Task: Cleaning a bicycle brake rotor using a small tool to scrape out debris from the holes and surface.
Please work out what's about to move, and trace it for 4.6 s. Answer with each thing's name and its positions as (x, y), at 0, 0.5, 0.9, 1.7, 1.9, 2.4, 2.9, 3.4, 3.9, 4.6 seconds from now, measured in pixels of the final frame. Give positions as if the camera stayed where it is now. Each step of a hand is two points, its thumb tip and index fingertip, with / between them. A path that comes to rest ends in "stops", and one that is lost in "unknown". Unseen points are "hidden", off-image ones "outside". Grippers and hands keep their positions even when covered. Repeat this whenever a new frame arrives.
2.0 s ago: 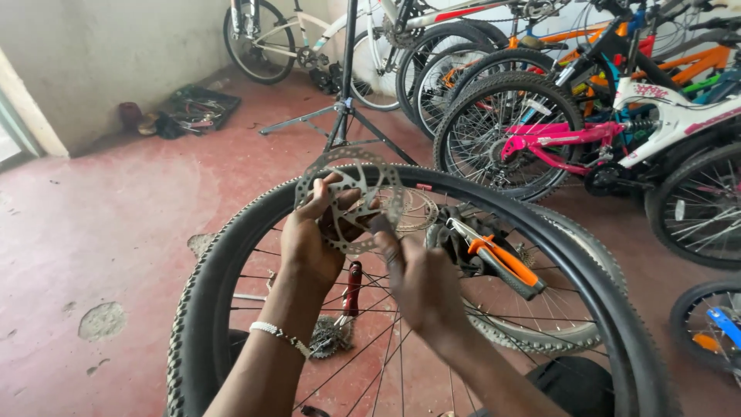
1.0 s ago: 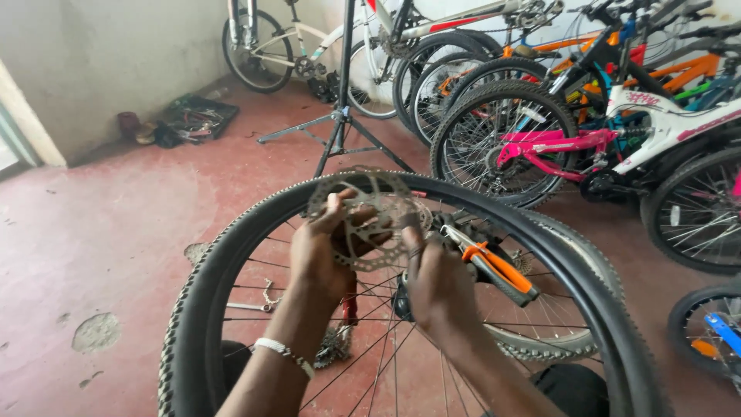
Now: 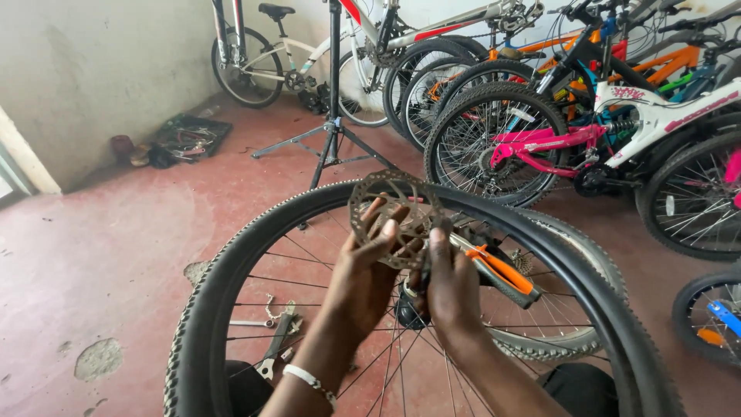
silver perforated brake rotor: (395, 220) (373, 227) (366, 222) (363, 222) (361, 222) (360, 222) (344, 218) (349, 220) (342, 215) (351, 215)
small dark scraping tool: (441, 228) (424, 226) (398, 242) (410, 236) (378, 258) (414, 222) (381, 245) (373, 257) (385, 226) (384, 235)
left hand: (389, 227)/(380, 198) (357, 221)/(365, 212) (311, 199)/(369, 207) (333, 214)/(359, 207) (330, 222)/(370, 212) (337, 220)/(354, 207) (322, 218)/(340, 202) (327, 218)/(346, 204) (318, 213)/(336, 198) (325, 212)/(345, 199)
right hand: (438, 233)/(418, 264) (428, 225)/(418, 259) (400, 246)/(396, 283) (405, 240)/(405, 274) (378, 267)/(388, 281) (412, 224)/(425, 250) (373, 251)/(391, 277) (367, 262)/(389, 279) (379, 229)/(394, 252) (382, 237)/(388, 270)

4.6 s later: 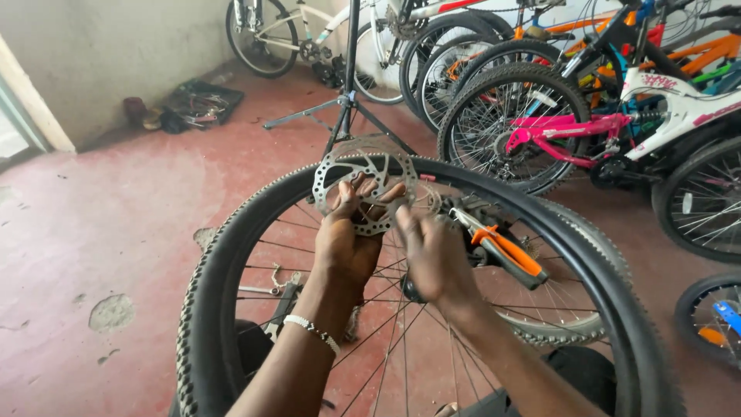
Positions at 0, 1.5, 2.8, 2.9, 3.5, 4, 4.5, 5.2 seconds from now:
silver perforated brake rotor: (365, 188) (359, 188) (372, 197) (374, 196) (353, 190) (359, 187) (359, 174) (382, 201)
small dark scraping tool: (398, 208) (405, 198) (429, 196) (432, 191) (373, 224) (379, 230) (402, 202) (442, 190)
left hand: (338, 183)/(359, 171) (329, 189)/(349, 173) (334, 186)/(363, 180) (338, 190)/(358, 182) (320, 195)/(335, 175) (324, 190)/(342, 170) (326, 182)/(350, 160) (345, 186)/(366, 177)
right hand: (397, 210)/(400, 244) (407, 195)/(411, 239) (427, 198)/(431, 235) (428, 195)/(433, 234) (364, 228)/(383, 251) (373, 231)/(387, 253) (396, 204)/(409, 236) (443, 191)/(440, 229)

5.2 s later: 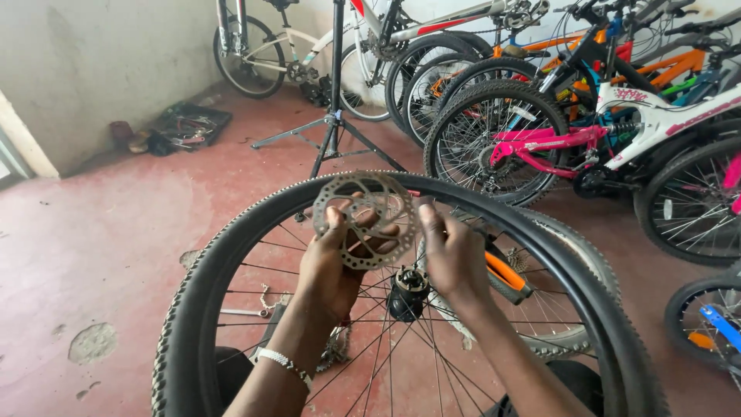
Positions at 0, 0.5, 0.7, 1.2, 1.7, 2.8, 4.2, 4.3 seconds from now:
silver perforated brake rotor: (365, 220) (390, 237) (387, 233) (371, 220) (357, 216) (333, 207) (338, 207) (340, 205)
small dark scraping tool: (424, 207) (443, 211) (443, 212) (425, 224) (399, 231) (366, 231) (380, 227) (363, 248)
left hand: (328, 206)/(350, 197) (352, 202)/(373, 213) (349, 196)/(375, 213) (336, 206)/(371, 207) (337, 215)/(357, 204) (312, 210)/(328, 192) (317, 212)/(334, 197) (320, 211)/(337, 195)
right hand: (424, 209)/(423, 245) (443, 213)/(437, 245) (437, 216)/(436, 240) (409, 229)/(413, 254) (396, 234)/(406, 269) (362, 238)/(381, 267) (379, 232)/(396, 261) (357, 247)/(370, 284)

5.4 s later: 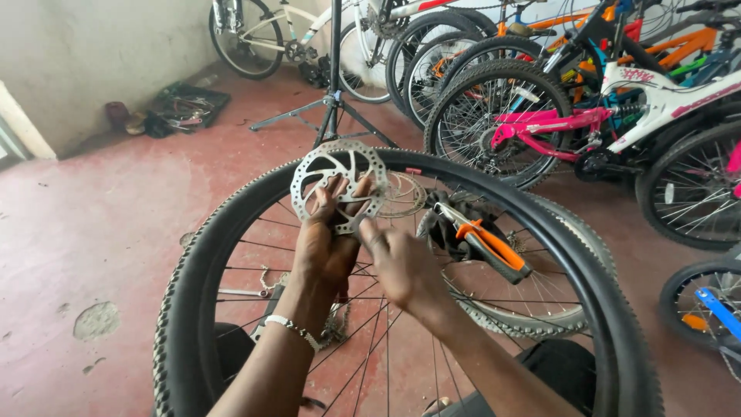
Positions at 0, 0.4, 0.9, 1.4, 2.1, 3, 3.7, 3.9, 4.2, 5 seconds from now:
silver perforated brake rotor: (339, 188) (348, 192) (347, 188) (337, 189) (342, 187) (341, 183) (347, 187) (345, 188) (343, 187) (390, 216)
small dark scraping tool: (365, 225) (383, 202) (381, 204) (373, 217) (378, 214) (383, 203) (387, 206) (378, 211) (366, 228) (452, 202)
left hand: (318, 190)/(339, 175) (327, 194)/(345, 180) (326, 188)/(345, 176) (314, 190)/(333, 176) (321, 187)/(339, 173) (322, 187)/(338, 171) (326, 189)/(343, 176) (324, 192)/(342, 177) (323, 188)/(343, 175) (360, 180)/(391, 195)
right hand: (363, 224)/(374, 269) (381, 200)/(380, 248) (384, 209)/(377, 246) (369, 216)/(383, 258) (373, 214)/(387, 253) (383, 204)/(398, 243) (385, 210)/(401, 244) (377, 211)/(389, 252) (372, 223)/(384, 273) (434, 210)/(433, 228)

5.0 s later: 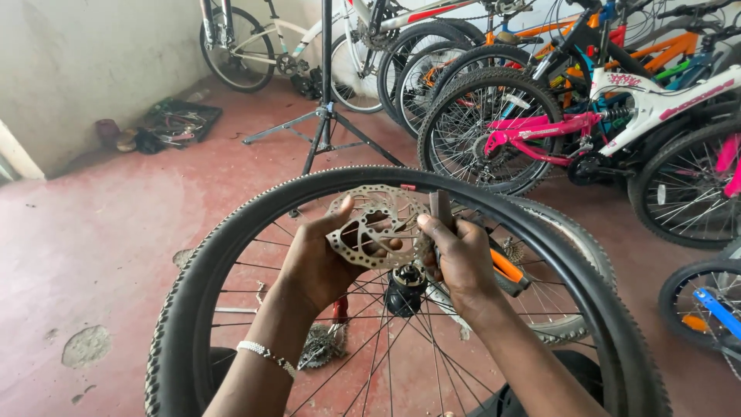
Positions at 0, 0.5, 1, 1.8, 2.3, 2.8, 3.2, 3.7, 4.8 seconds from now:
silver perforated brake rotor: (377, 226) (353, 208) (335, 204) (333, 201) (327, 193) (335, 200) (339, 198) stops
small dark scraping tool: (440, 208) (415, 216) (365, 240) (369, 224) (360, 241) (378, 216) (369, 221) (365, 235) (362, 231)
left hand: (344, 191)/(378, 204) (334, 205)/(353, 191) (320, 208)/(334, 193) (314, 204)/(330, 190) (308, 192)/(323, 181) (314, 200)/(329, 188) (316, 198)/(333, 185) (318, 200)/(331, 188) (314, 197)/(334, 180)
right hand: (422, 218)/(422, 236) (402, 213)/(404, 252) (352, 252)/(380, 276) (353, 231)/(379, 261) (347, 249)/(377, 276) (369, 224)/(391, 250) (357, 230)/(382, 259) (351, 246)/(379, 274) (347, 240)/(377, 273)

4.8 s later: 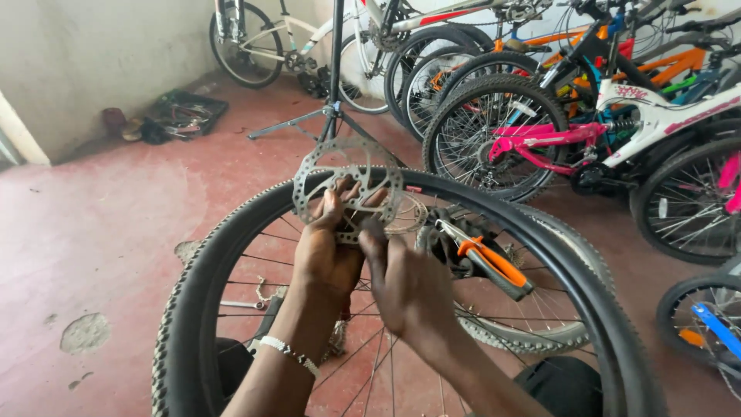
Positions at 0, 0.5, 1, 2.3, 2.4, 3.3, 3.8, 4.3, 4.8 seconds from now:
silver perforated brake rotor: (348, 191) (352, 195) (348, 203) (356, 205) (356, 200) (351, 200) (341, 199) stops
small dark scraping tool: (373, 229) (389, 209) (406, 224) (407, 205) (398, 212) (391, 216) (379, 232) (384, 231) (399, 211)
left hand: (326, 194)/(345, 177) (329, 199)/(346, 183) (328, 207)/(342, 192) (339, 209)/(353, 193) (334, 203)/(347, 189) (328, 203)/(344, 190) (319, 202)/(335, 189) stops
right hand: (358, 237)/(386, 271) (388, 203)/(389, 256) (392, 239)/(408, 239) (396, 213)/(409, 241) (394, 224)/(396, 250) (378, 230)/(392, 254) (374, 255)/(381, 269) (377, 248)/(388, 270) (386, 223)/(403, 245)

